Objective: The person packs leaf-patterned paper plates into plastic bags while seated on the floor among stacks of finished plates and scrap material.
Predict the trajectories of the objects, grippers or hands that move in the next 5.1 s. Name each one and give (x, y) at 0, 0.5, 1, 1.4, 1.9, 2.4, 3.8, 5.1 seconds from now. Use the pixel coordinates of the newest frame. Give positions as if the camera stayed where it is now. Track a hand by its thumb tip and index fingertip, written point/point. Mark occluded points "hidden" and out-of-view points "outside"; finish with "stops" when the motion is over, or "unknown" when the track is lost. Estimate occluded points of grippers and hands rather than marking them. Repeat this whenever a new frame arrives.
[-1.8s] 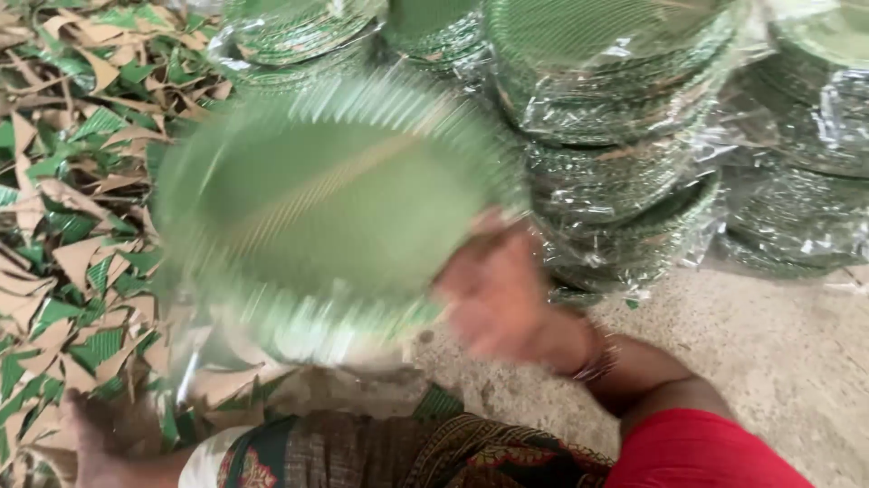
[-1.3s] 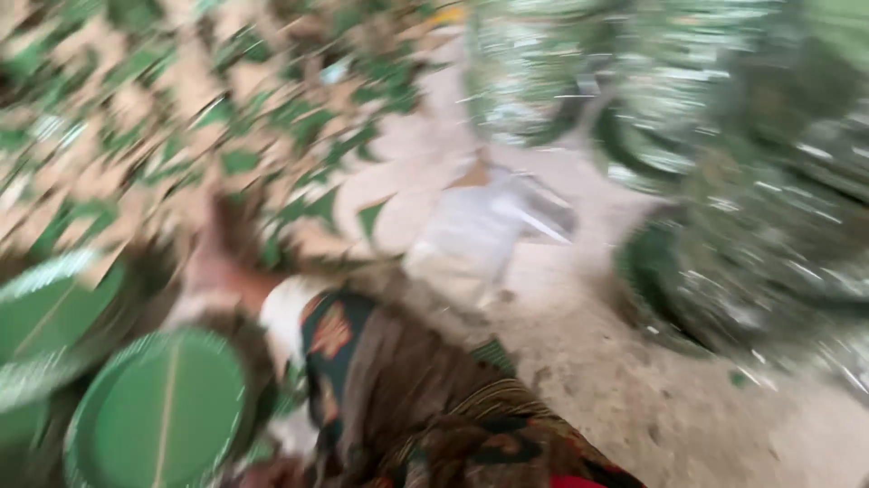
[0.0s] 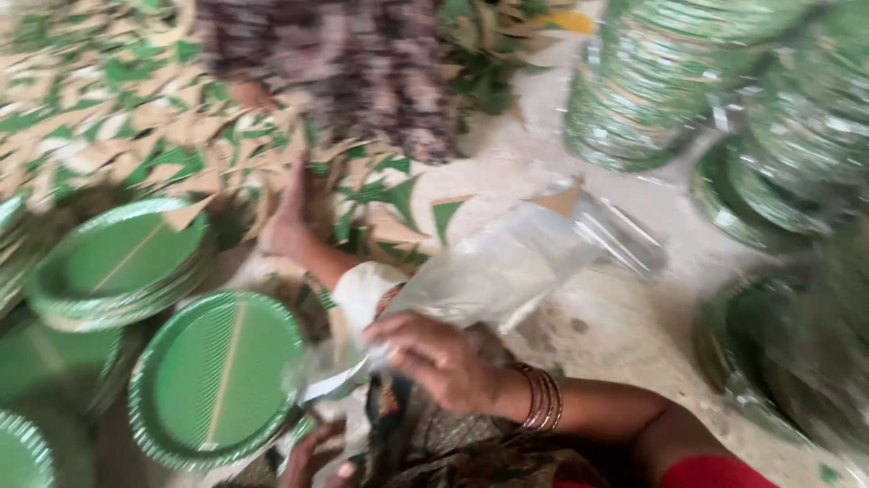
clear plastic bag: (468, 285) (279, 479) (286, 472) outside outside outside outside (256, 483)
left hand: (351, 470)/(329, 423) (225, 467)/(283, 423) (279, 452)/(283, 438) outside outside outside (282, 468)/(255, 464) outside
right hand: (394, 357)/(381, 350) outside outside (316, 374)/(315, 373) outside outside (258, 454)/(267, 458) (269, 341)/(281, 339)

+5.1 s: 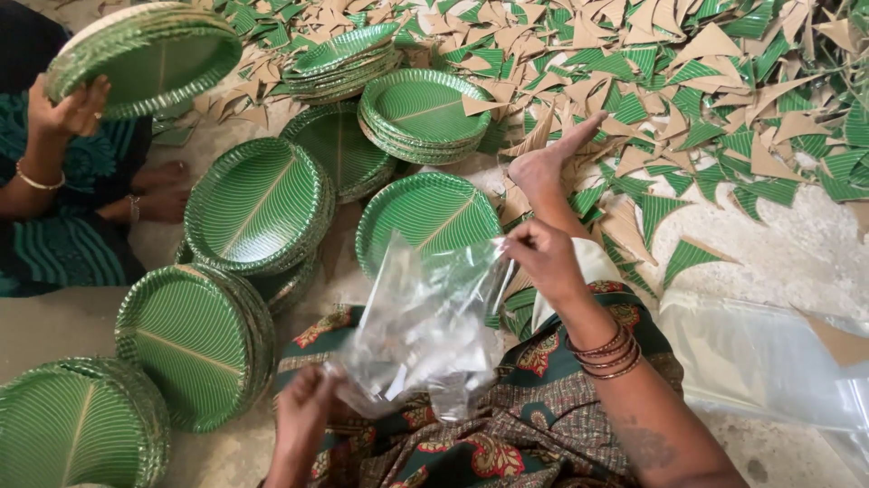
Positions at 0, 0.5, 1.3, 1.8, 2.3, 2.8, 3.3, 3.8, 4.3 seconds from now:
stack of green leaf-patterned plates: (429, 230) (429, 230) (429, 230) (429, 230) (438, 237) (565, 185) (584, 390) (540, 376) (547, 367)
clear plastic bag: (424, 325) (413, 348) (455, 337) (443, 344) (451, 345) (450, 348) (437, 364) (456, 329) (474, 294)
left hand: (323, 371)/(330, 374) (402, 355)/(357, 293) (448, 334)/(441, 299) (387, 300)/(380, 303) (399, 315)/(398, 306) (383, 328)/(401, 303) (416, 295)/(423, 259) (397, 309)/(417, 273) (419, 296)/(430, 287)
right hand: (499, 241)/(505, 247) (417, 266)/(420, 264) (498, 238)/(497, 252) (512, 267)/(507, 247) (492, 229)/(513, 237) (661, 187)/(670, 175) (567, 279)/(543, 269) (527, 285)/(517, 269) (542, 293)/(548, 276)

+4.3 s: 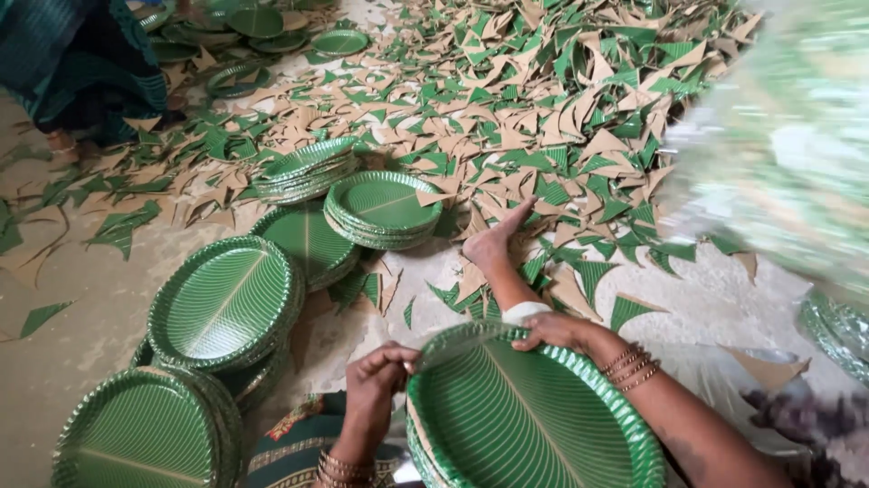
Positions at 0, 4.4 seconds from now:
clear plastic bag: (455, 350) (535, 417)
right hand: (513, 350)/(515, 336) (672, 386)/(685, 394)

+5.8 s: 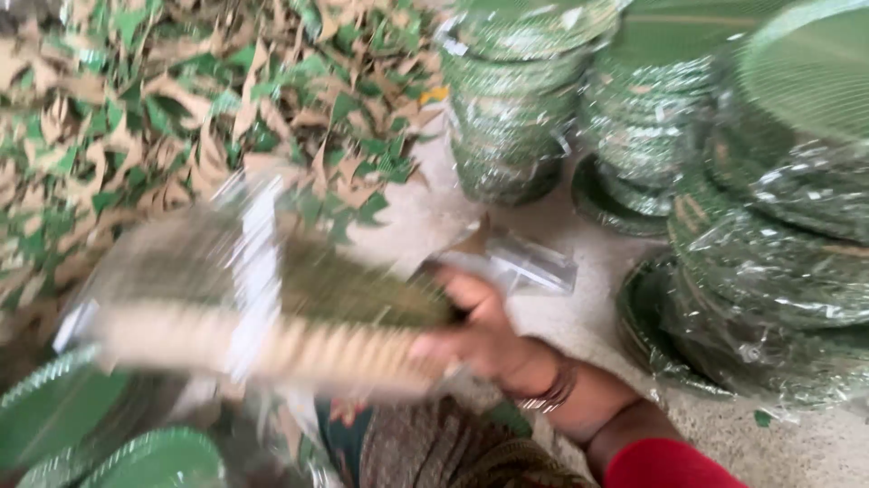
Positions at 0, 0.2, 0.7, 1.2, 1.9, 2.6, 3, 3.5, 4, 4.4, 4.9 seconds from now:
stack of green leaf-patterned plates: (278, 305) (413, 216) hidden hidden hidden hidden hidden hidden hidden hidden hidden
clear plastic bag: (258, 285) (392, 219) hidden hidden hidden hidden hidden hidden hidden hidden hidden
clear plastic bag: hidden outside (303, 463) outside outside (325, 474) (315, 481) outside outside outside (287, 473)
clear plastic bag: hidden hidden (456, 284) (456, 284) (456, 284) (439, 272) (344, 296) (165, 306) outside outside outside
right hand: (429, 345)/(412, 307) (526, 253)/(533, 244) (656, 116)/(685, 84) (349, 328)/(353, 289) (452, 317)/(456, 275) (446, 298)/(441, 290) (409, 257)/(419, 257) (215, 218)/(223, 222) outside outside (346, 428)/(343, 432)

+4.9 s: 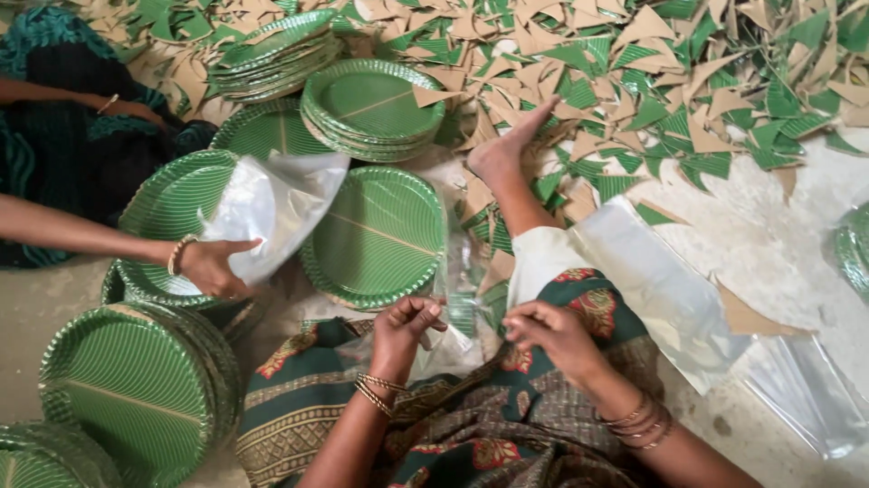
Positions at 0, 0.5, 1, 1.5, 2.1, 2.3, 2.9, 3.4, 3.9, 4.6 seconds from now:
stack of green leaf-patterned plates: (376, 237) (376, 237) (376, 237) (376, 237) (376, 237) (376, 237) (376, 237) (410, 227) (650, 318) (585, 334)
clear plastic bag: (455, 305) (396, 291) (354, 314) (401, 320) (436, 328) (418, 340) (407, 334) (429, 323) (433, 308) (484, 203)
left hand: (433, 307)/(435, 308) (323, 305)/(334, 315) (229, 316)/(223, 317) (471, 348)/(451, 333) (412, 327)/(417, 328) (338, 324)/(344, 333) (432, 362)/(414, 338) (446, 341)/(437, 358) (420, 260)/(430, 268) (526, 214)/(514, 208)
right hand: (518, 318)/(508, 316) (490, 282)/(490, 278) (464, 282)/(452, 284) (462, 316)/(458, 317) (469, 314)/(491, 322) (472, 315)/(507, 317) (488, 219)/(483, 212) (474, 206)/(472, 208) (734, 229)/(711, 212) (599, 265)/(565, 214)

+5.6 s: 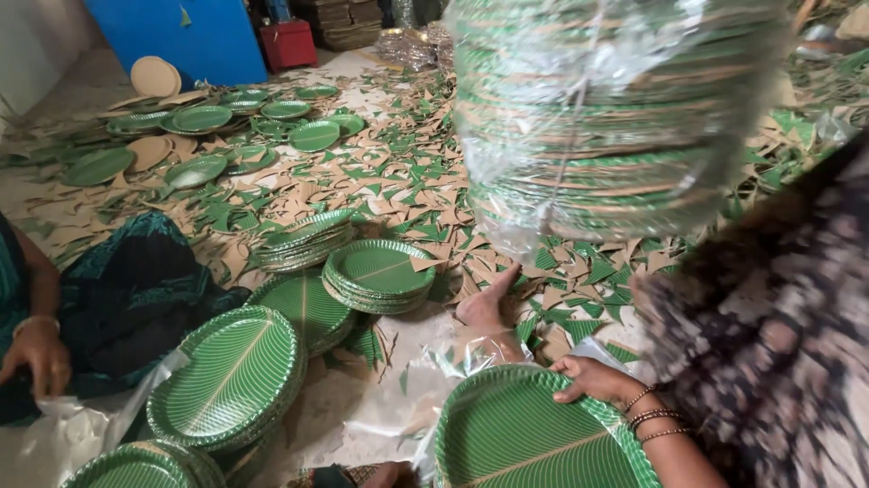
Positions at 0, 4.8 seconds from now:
clear plastic bag: (421, 393) (589, 448)
right hand: (555, 400)/(550, 373) outside

